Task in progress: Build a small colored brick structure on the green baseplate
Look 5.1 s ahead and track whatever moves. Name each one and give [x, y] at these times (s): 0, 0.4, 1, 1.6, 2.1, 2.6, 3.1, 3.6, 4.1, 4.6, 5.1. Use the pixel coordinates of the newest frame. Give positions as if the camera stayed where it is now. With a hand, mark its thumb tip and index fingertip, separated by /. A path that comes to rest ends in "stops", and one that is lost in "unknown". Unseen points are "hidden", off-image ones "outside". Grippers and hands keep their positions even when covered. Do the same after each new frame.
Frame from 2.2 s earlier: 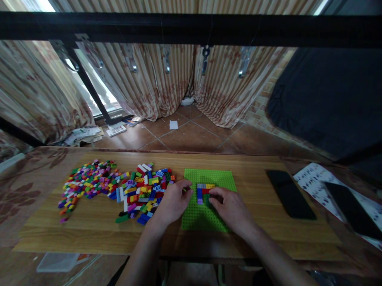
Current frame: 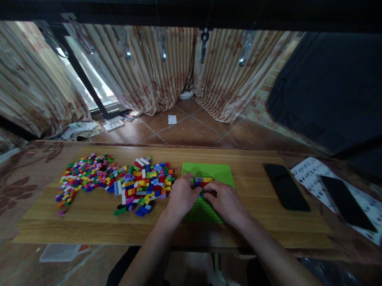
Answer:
left hand: [197, 189]/[196, 179] [197, 189]/[196, 181] [197, 189]/[195, 180] [190, 182]/[193, 178] [196, 187]/[194, 179] [195, 189]/[193, 180] [195, 189]/[193, 178] [189, 185]/[191, 180] [188, 186]/[194, 184] [184, 182]/[189, 180] [185, 181]/[187, 179]
right hand: [206, 194]/[203, 193] [205, 194]/[203, 192] [204, 195]/[200, 194] [211, 186]/[207, 186] [202, 197]/[199, 191] [201, 197]/[199, 193] [201, 197]/[197, 191] [230, 177]/[230, 173] [229, 174]/[227, 168] [200, 202]/[197, 176] [198, 198]/[192, 177]

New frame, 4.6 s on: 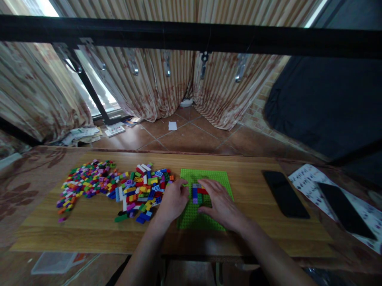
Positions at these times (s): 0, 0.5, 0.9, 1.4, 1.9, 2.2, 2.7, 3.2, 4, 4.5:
small dark blue brick: hidden hidden hidden hidden hidden hidden hidden [161, 204] [178, 188] [183, 191]
left hand: [185, 189]/[189, 186] [186, 188]/[188, 185] [165, 171]/[164, 168] [147, 166]/[148, 165] [139, 167]/[140, 166] [141, 167]/[142, 166] [141, 167]/[143, 166] [146, 169]/[147, 167] [183, 196]/[185, 192] [189, 198]/[192, 197]
right hand: [201, 209]/[197, 182] [199, 205]/[193, 183] [198, 204]/[195, 182] [177, 219]/[168, 210] [170, 226]/[161, 218] [165, 228]/[156, 212] [163, 224]/[153, 211] [165, 215]/[160, 212] [186, 189]/[184, 194] [188, 194]/[184, 188]

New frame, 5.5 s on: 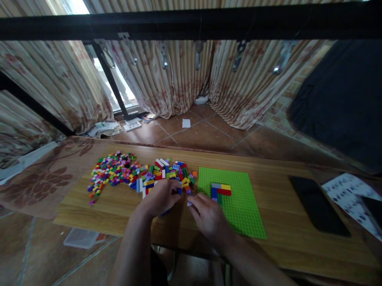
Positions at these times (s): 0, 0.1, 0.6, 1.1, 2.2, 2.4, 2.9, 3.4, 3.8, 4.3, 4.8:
small dark blue brick: [179, 191] [179, 191] [178, 207] hidden hidden hidden hidden hidden hidden hidden hidden
small purple brick: hidden hidden [188, 192] [189, 194] [210, 190] [214, 189] [219, 188] [216, 185] [195, 184] [184, 188] hidden
small orange brick: hidden hidden hidden hidden [213, 188] [218, 188] [223, 187] [227, 186] [214, 192] hidden hidden
left hand: [178, 197]/[179, 200] [176, 197]/[179, 200] [173, 193]/[180, 195] [184, 192]/[191, 192] [211, 196]/[217, 189] [215, 195]/[220, 184] [230, 197]/[229, 185] [222, 190]/[222, 181] [198, 188]/[203, 185] [180, 191]/[190, 188] [188, 192]/[197, 193]
right hand: [192, 206]/[186, 205] [192, 206]/[185, 203] [194, 202]/[188, 197] [193, 202]/[188, 202] [214, 193]/[209, 190] [215, 193]/[213, 187] [222, 190]/[220, 187] [229, 184]/[226, 180] [214, 192]/[211, 188] [194, 211]/[187, 210] [197, 213]/[188, 213]

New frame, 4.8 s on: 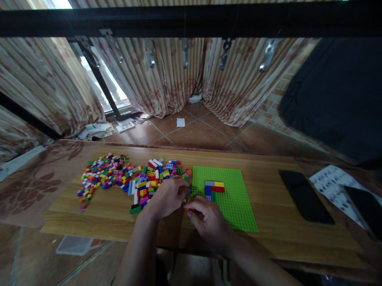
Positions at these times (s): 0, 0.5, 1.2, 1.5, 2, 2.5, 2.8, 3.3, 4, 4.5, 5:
small orange brick: hidden hidden [207, 191] [209, 188] [192, 200] [184, 204] stops
left hand: [182, 192]/[190, 192] [180, 196]/[187, 199] [191, 177]/[196, 176] [189, 183]/[191, 185] [153, 171]/[157, 162] [129, 175]/[131, 170] [124, 179]/[128, 174] [127, 180]/[133, 176] [167, 164]/[167, 164] [180, 164]/[179, 160] [179, 170]/[179, 169]
right hand: [190, 212]/[182, 213] [196, 207]/[189, 205] [205, 194]/[202, 189] [210, 189]/[207, 185] [192, 203]/[185, 198] [185, 206]/[175, 202] [185, 205]/[176, 201] [188, 205]/[180, 202] [195, 203]/[187, 202] [202, 202]/[193, 203] [213, 196]/[204, 196]

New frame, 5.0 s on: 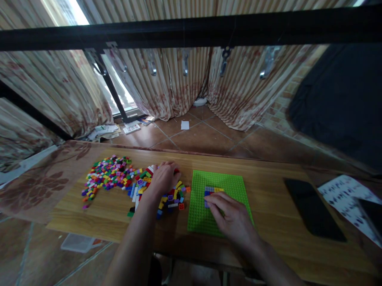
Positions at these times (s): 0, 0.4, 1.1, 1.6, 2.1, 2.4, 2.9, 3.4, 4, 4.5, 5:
left hand: [179, 174]/[179, 173] [184, 170]/[188, 165] [213, 206]/[218, 189] [209, 205]/[219, 190] [210, 205]/[219, 191] [210, 205]/[218, 192] [189, 179]/[194, 173] [173, 175]/[173, 171] [147, 171]/[150, 167] [166, 171]/[166, 165] [196, 179]/[196, 174]
right hand: [210, 203]/[202, 202] [241, 184]/[236, 182] [243, 192]/[242, 184] [219, 201]/[219, 187] [219, 200]/[218, 188] [220, 197]/[220, 187] [227, 183]/[222, 182] [241, 177]/[234, 176] [240, 179]/[235, 178] [234, 180]/[231, 179] [232, 184]/[228, 180]

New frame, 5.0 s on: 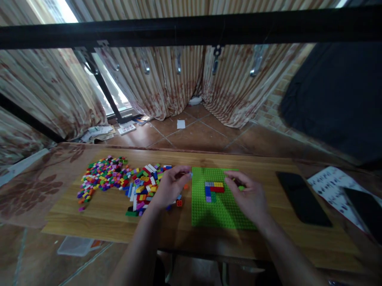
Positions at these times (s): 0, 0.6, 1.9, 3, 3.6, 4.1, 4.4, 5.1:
small light blue brick: [190, 175] [220, 185] [218, 195] [217, 195] [216, 196] [218, 195] [217, 195] hidden
left hand: [192, 175]/[192, 171] [221, 185]/[220, 179] [207, 183]/[209, 180] [208, 189]/[207, 176] [211, 192]/[206, 177] [211, 192]/[207, 177] [212, 189]/[206, 176] [215, 194]/[207, 179]
right hand: [227, 179]/[223, 175] [222, 189]/[217, 184] [218, 200]/[216, 196] [219, 198]/[216, 198] [220, 200]/[215, 196] [224, 200]/[218, 191] [243, 180]/[237, 175] [239, 180]/[233, 177]

